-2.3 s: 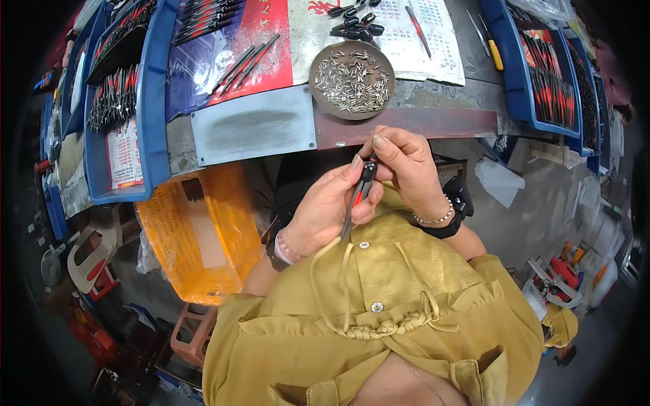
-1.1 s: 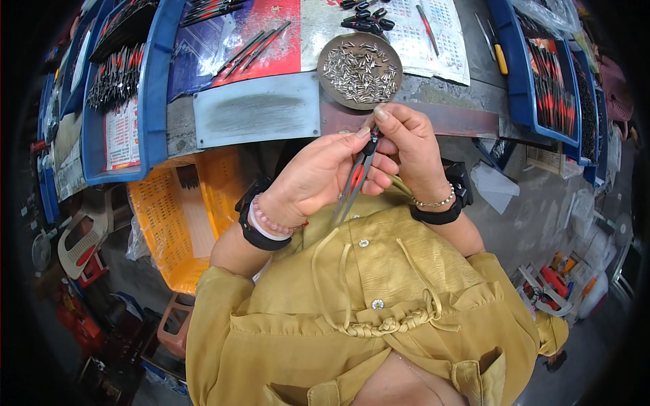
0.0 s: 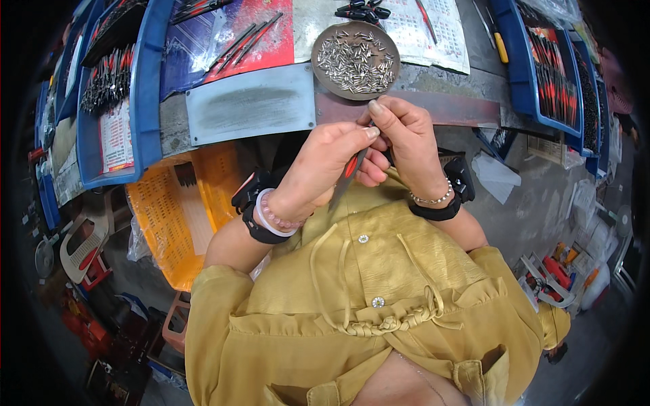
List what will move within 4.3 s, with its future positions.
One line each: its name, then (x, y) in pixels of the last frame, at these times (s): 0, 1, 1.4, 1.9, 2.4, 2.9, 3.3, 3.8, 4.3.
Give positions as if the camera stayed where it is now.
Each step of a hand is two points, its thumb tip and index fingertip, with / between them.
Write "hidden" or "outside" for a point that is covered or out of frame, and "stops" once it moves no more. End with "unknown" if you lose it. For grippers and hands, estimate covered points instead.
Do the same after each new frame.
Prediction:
assembled grey and red drawing compass with black cap: (351, 166) outside outside hidden hidden hidden hidden hidden hidden
left hand: (372, 127)/(383, 148) (260, 11)/outside outside outside outside outside outside outside outside
right hand: (376, 108)/(366, 124) (410, 87)/(402, 83) (431, 101)/(431, 96) (421, 105)/(424, 99) (421, 104)/(424, 99) (420, 104)/(422, 99) (420, 100)/(421, 97) stops

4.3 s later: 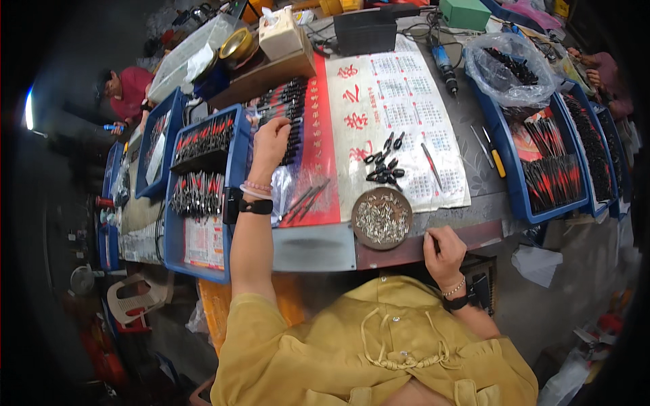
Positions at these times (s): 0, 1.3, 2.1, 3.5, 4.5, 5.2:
grey compass leg with red inlay: (432, 166) (421, 154) (403, 290) (385, 303) (388, 303) (391, 295)
grey and red compass leg with thumbscrew: (299, 201) (348, 260) (386, 268) (382, 306) (388, 306) (392, 296)
left hand: (287, 126)/(286, 122) (347, 263)/(349, 247) (380, 277)/(390, 264) (391, 288)/(391, 285) (394, 284)/(391, 287) (394, 272)/(395, 280)
right hand: (430, 235)/(431, 232) (427, 158)/(431, 156) (405, 270)/(401, 272) (395, 279)/(396, 280) (394, 271)/(399, 276) (395, 261)/(402, 268)

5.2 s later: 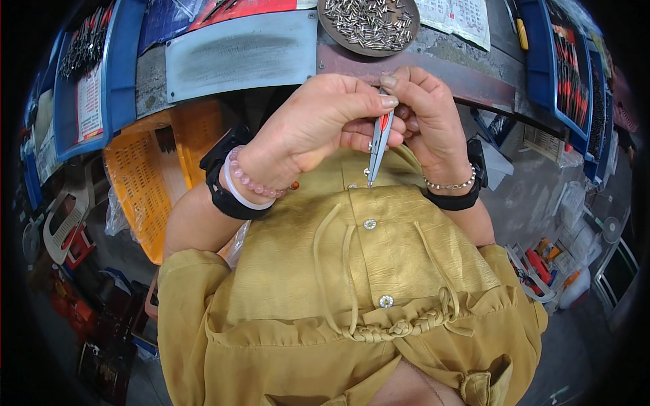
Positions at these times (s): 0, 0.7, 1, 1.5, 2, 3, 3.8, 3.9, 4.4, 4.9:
grey compass leg with red inlay: (383, 134) (386, 125) (390, 111) (391, 98) (388, 97) (422, 99) (433, 98) (432, 98) (427, 95) (423, 90)
grey and red compass leg with thumbscrew: (376, 140) (380, 130) (383, 117) (384, 105) (382, 102) (413, 104) (426, 102) (425, 102) (419, 99) (416, 95)
left hand: (392, 95)/(389, 110) (388, 84)/(387, 99) (384, 63)/(396, 85) (382, 56)/(403, 74) (373, 54)/(396, 69) (424, 49)/(438, 72) (436, 49)/(449, 76) (436, 50)/(447, 76) (432, 48)/(443, 63) (421, 46)/(436, 62)
right hand: (390, 80)/(399, 93) (386, 63)/(399, 79) (389, 49)/(402, 68) (393, 47)/(392, 54) (387, 38)/(402, 54) (442, 47)/(450, 72) (455, 48)/(458, 63) (454, 48)/(457, 64) (443, 44)/(447, 61) (434, 37)/(434, 54)

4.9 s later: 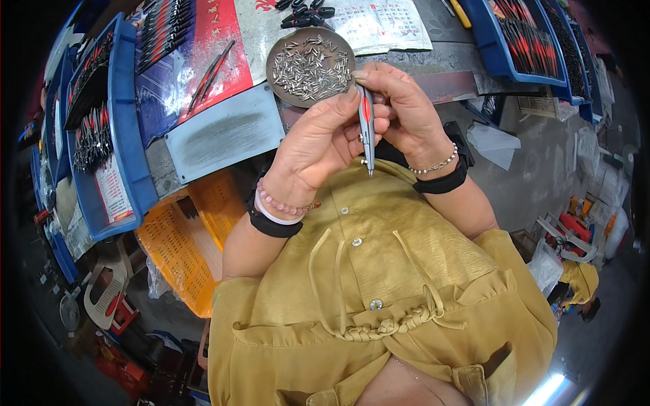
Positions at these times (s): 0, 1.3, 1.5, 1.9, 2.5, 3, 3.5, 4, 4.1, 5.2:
grey compass leg with red inlay: (368, 123) (311, 152) (308, 156) (309, 151) (331, 171) (345, 171) (353, 178) (348, 177) (348, 177) (312, 169)
grey and red compass leg with thumbscrew: (364, 129) (306, 152) (304, 156) (305, 151) (326, 173) (341, 172) (350, 181) (344, 180) (345, 180) (311, 173)
black plastic compass cap: hidden hidden hidden (344, 24) (349, 117) (354, 128) (361, 140) (351, 144) (351, 144) (309, 135)
left hand: (350, 87)/(370, 93) (295, 125)/(328, 138) (295, 130)/(324, 144) (296, 126)/(326, 142) (317, 132)/(346, 150) (333, 144)/(360, 160) (338, 146)/(370, 166) (333, 138)/(363, 151) (332, 137)/(361, 150) (292, 135)/(320, 141)
right hand: (362, 71)/(369, 85) (345, 40)/(337, 35) (346, 26)/(331, 12) (355, 28)/(348, 10) (351, 86)/(352, 103) (354, 90)/(355, 112) (361, 106)/(358, 127) (348, 116)/(347, 129) (346, 115)/(347, 129) (323, 75)/(321, 67)

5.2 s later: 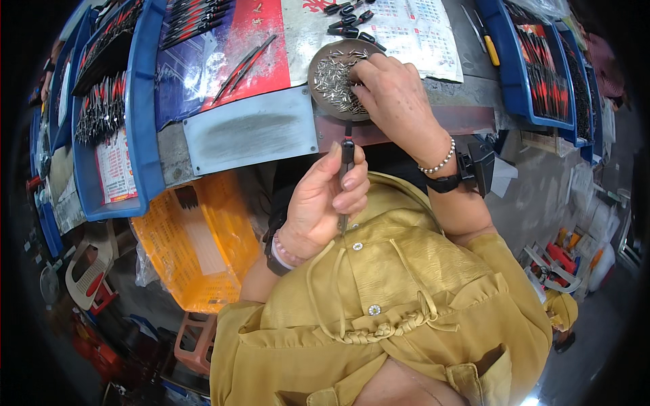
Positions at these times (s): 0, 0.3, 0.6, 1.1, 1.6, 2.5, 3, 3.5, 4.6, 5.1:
grey compass leg with red inlay: (345, 183) (345, 186) (350, 187) (351, 186) (354, 179) (360, 185) (371, 195) (357, 190) (338, 179) (344, 180)
grey and red compass leg with thumbscrew: (343, 186) (343, 189) (348, 190) (348, 189) (352, 183) (358, 188) (356, 190) (355, 193) (337, 180) (342, 182)
black plastic compass cap: (347, 148) (348, 153) (355, 160) (354, 158) (357, 154) (366, 158) (377, 173) (361, 162) (337, 161) (343, 159)
left hand: (329, 145)/(358, 156) (331, 147)/(358, 161) (338, 155)/(364, 168) (338, 156)/(366, 163) (340, 152)/(369, 160) (351, 158)/(372, 155) (369, 173)/(380, 174) (341, 159)/(369, 168) (321, 156)/(349, 167) (327, 154)/(356, 160)
right hand: (361, 89)/(361, 81) (359, 83)/(361, 79) (356, 78)/(358, 73) (389, 111)/(374, 111) (389, 151)/(373, 140) (379, 170)/(380, 161) (382, 175)/(377, 161) (377, 173)/(379, 119) (369, 95)/(366, 92) (378, 94)/(372, 82)

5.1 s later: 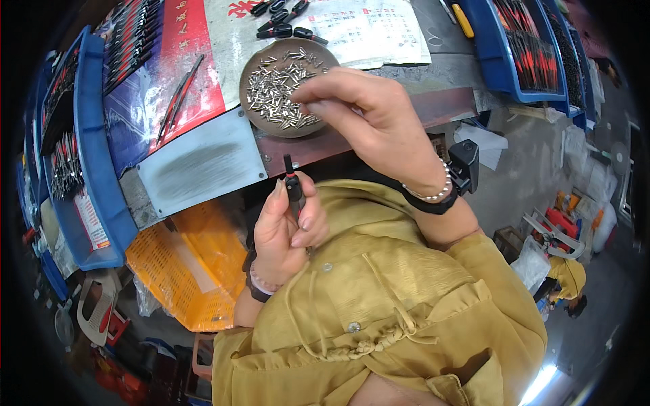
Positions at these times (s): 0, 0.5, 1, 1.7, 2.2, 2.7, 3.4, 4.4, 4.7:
grey compass leg with red inlay: (297, 208) (311, 212) (314, 212) (324, 220) (328, 225) (324, 220) (318, 210) (252, 165) hidden
grey and red compass leg with thumbscrew: (295, 210) (308, 215) (311, 214) (320, 223) (323, 229) (319, 224) (313, 215) (249, 169) hidden
black plastic compass cap: (292, 185) (309, 180) (315, 180) (329, 186) (334, 189) (332, 197) (324, 170) (270, 146) (127, 19)
left hand: (274, 182)/(307, 183) (290, 182)/(318, 180) (304, 184)/(322, 177) (313, 188)/(336, 184) (323, 189)/(349, 198) (330, 200)/(349, 208) (299, 156)/(343, 177) (273, 162)/(271, 127) (132, 27)/(125, 19)
right hand: (316, 103)/(306, 91) (328, 182)/(325, 167) (336, 184)/(326, 168) (332, 196)/(326, 181) (337, 162)/(333, 171) (336, 181)/(333, 187) (330, 123)/(326, 141) (313, 118)/(304, 117) (373, 94)/(372, 86)

